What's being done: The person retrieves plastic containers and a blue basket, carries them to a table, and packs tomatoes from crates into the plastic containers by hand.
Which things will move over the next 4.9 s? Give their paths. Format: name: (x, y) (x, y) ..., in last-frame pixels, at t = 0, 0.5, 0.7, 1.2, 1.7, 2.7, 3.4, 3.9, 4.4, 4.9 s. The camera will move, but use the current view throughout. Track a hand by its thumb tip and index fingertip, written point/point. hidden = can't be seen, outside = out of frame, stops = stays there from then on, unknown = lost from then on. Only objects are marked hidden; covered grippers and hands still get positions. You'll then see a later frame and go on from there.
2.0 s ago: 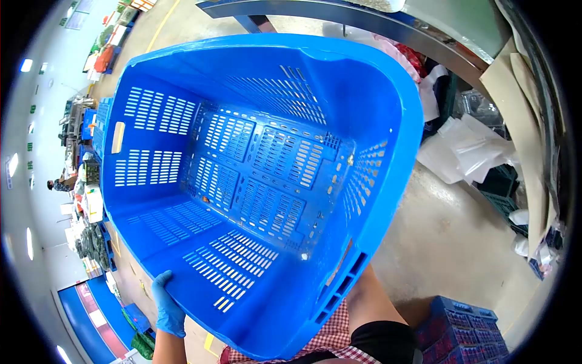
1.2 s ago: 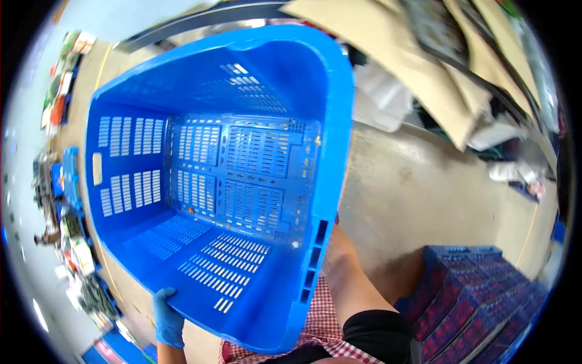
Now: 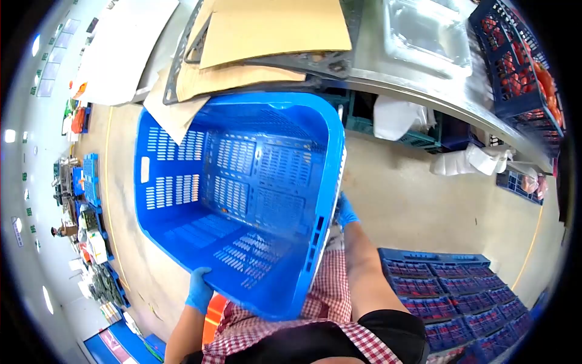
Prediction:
large blue plastic basket: (241, 191) (252, 189) (251, 185) (247, 185) (263, 195) (256, 185) stops
stack of clear clamshell containers: (426, 35) (426, 35) (426, 35) (426, 35) (426, 35) outside outside outside outside outside
left hand: (209, 269)/(211, 258) (234, 273)/(233, 266) (234, 270)/(234, 264) (352, 267)/(327, 242) (375, 278)/(364, 267) outside outside outside outside outside
right hand: (341, 192)/(334, 194) (370, 210)/(357, 202) (349, 223)/(346, 214) (339, 231)/(339, 228) (472, 170)/(459, 178) unknown

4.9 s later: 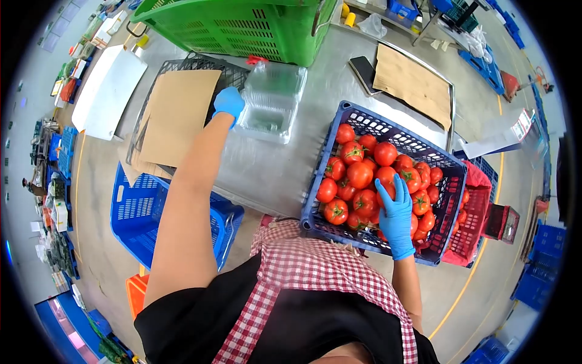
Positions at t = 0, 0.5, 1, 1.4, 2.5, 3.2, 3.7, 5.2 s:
clear plastic clamshell container: (270, 102) (262, 131) (326, 198) (296, 188) (277, 191) (323, 194) (326, 200) (448, 240)
red tomato: (388, 191) (390, 181) (290, 208) (276, 195) (260, 204) (301, 199) (303, 203) (433, 249)
red tomato: (402, 205) (402, 205) (402, 205) (402, 205) (402, 205) (394, 204) (402, 209) (461, 255)
left hand: (238, 98)/(233, 98) (227, 141)/(231, 129) (281, 188)/(291, 181) (280, 194)/(272, 170) (241, 191)/(254, 182) (282, 180)/(295, 173) (288, 181)/(299, 174) (438, 226)/(434, 221)
right hand: (389, 205)/(379, 182) (388, 197)/(392, 160) (290, 226)/(293, 186) (429, 184)/(433, 173) (429, 204)/(435, 195) (386, 214)/(404, 191) (397, 223)/(406, 187) (465, 250)/(456, 236)

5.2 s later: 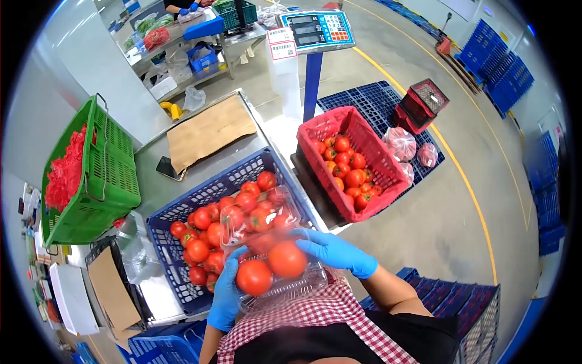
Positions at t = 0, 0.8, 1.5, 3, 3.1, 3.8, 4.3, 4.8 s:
clear plastic clamshell container: (271, 253) (192, 279) (175, 294) (253, 219) (253, 219) (247, 228) (243, 226) (238, 238)
red tomato: (255, 277) (202, 308) (180, 317) (248, 249) (248, 249) (242, 255) (240, 251) (235, 262)
red tomato: (287, 259) (204, 277) (181, 291) (264, 219) (264, 219) (254, 226) (250, 224) (245, 232)
red tomato: hidden hidden hidden (375, 162) (376, 160) (349, 147) (335, 137) (321, 154)
left hand: (231, 259)/(242, 249) (184, 306)/(183, 294) (162, 315)/(162, 302) (227, 244)/(228, 228) (226, 243)/(227, 227) (221, 249)/(222, 233) (215, 245)/(218, 231) (210, 256)/(213, 241)
right hand: (297, 245)/(291, 233) (289, 191)/(280, 179) (254, 203)/(248, 192) (386, 157)/(370, 160) (388, 155)/(370, 158) (356, 159)/(345, 126) (349, 139)/(329, 122) (334, 141)/(305, 151)

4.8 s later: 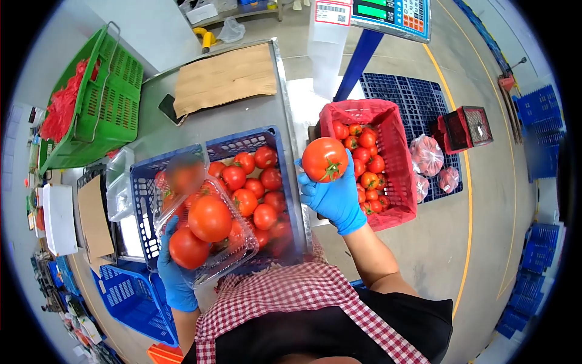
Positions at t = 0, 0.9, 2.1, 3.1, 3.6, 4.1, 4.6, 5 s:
clear plastic clamshell container: (200, 223) (282, 227) (379, 173) (378, 175) (379, 170) (373, 166) (285, 238) (272, 271)
red tomato: (189, 248) (259, 247) (363, 161) (365, 162) (365, 160) (362, 158) (267, 256) (251, 263)
red tomato: (210, 218) (303, 240) (368, 181) (370, 183) (369, 179) (374, 180) (307, 249) (287, 262)
red tomato: (325, 160) hidden (247, 216) stops
left hand: (166, 236)/(175, 218) (240, 223)/(255, 208) (216, 218)/(231, 208) (209, 223)/(227, 214) (209, 222)/(228, 214) (220, 218)/(237, 209) (220, 193)/(254, 188) (242, 280)/(241, 257)
right hand: (347, 152)/(305, 151) (325, 250)/(307, 215) (365, 192)/(363, 188) (384, 200)/(382, 198) (373, 191)/(372, 192) (384, 193)/(383, 191) (331, 245)/(329, 246) (308, 266)/(304, 258)

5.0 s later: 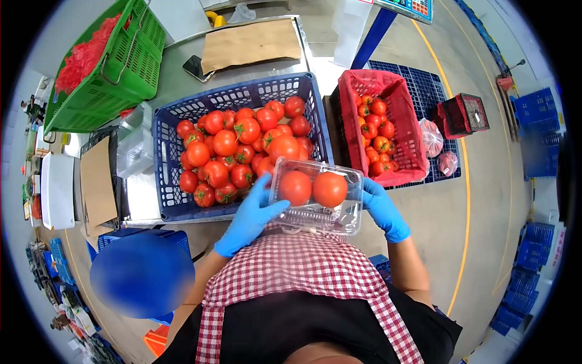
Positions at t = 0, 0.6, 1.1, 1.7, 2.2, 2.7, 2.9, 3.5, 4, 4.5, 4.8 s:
clear plastic clamshell container: (316, 196) (303, 206) (283, 196) (123, 254) (124, 271) (178, 223) stops
red tomato: (296, 187) (287, 200) (273, 203) (129, 263) (124, 275) (174, 230) stops
red tomato: (329, 189) (325, 203) (317, 192) (145, 237) (113, 271) (162, 212) (162, 206) stops
red tomato: (284, 149) (284, 149) (284, 149) (284, 149) (284, 149) (284, 149) (284, 149) (284, 149) (284, 149) (389, 78) (358, 67)
red tomato: (225, 143) (225, 143) (225, 143) (225, 143) (225, 143) (225, 143) (225, 143) (225, 143) (225, 143) (310, 76) (282, 78)
left hand: (289, 201)/(284, 180) (277, 225)/(278, 209) (258, 230)/(255, 223) (137, 278)/(134, 274) (165, 278)/(165, 277) (203, 254)/(208, 250) (187, 255)/(190, 253) (275, 58)/(267, 49) (306, 56)/(297, 44) (322, 63)/(311, 44) (257, 32)/(281, 37)
right hand: (353, 188)/(346, 184) (349, 227)/(349, 210) (334, 212)/(331, 214) (150, 252)/(151, 245) (144, 242)/(148, 238) (189, 193)/(194, 186) (232, 163)/(234, 156) (402, 66)/(399, 55) (399, 58)/(387, 39) (395, 61)/(386, 52) (376, 40)/(346, 44)

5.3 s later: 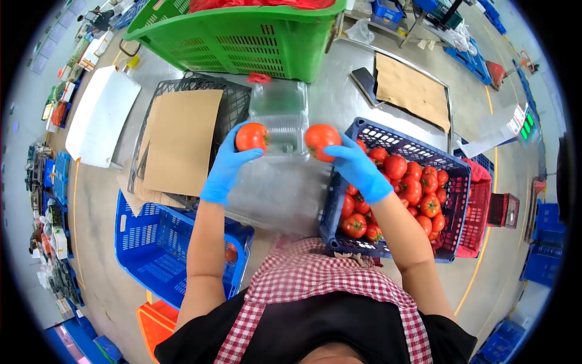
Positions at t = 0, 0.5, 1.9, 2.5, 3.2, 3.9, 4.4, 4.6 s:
clear plastic clamshell container: (278, 118) (278, 118) (277, 123) (277, 122) (272, 125) (344, 212) (336, 223) (337, 218)
red tomato: (323, 142) (289, 142) (290, 146) (292, 144) (288, 140) (357, 214) (353, 213) (352, 210)
red tomato: (252, 139) (261, 145) (263, 150) (264, 150) (258, 149) (325, 225) (318, 224) (314, 222)
left hand: (261, 150)/(255, 126) (260, 143)/(255, 125) (248, 134)/(240, 135) (250, 133)/(243, 133) (241, 133)/(237, 131) (303, 201)/(311, 178) (308, 248)/(300, 222) (305, 255)/(300, 229)
right hand: (330, 146)/(322, 129) (296, 140)/(292, 117) (310, 145)/(313, 146) (308, 145)/(312, 145) (306, 143)/(312, 138) (381, 223)/(381, 221) (379, 248)/(376, 234) (381, 245)/(375, 240)

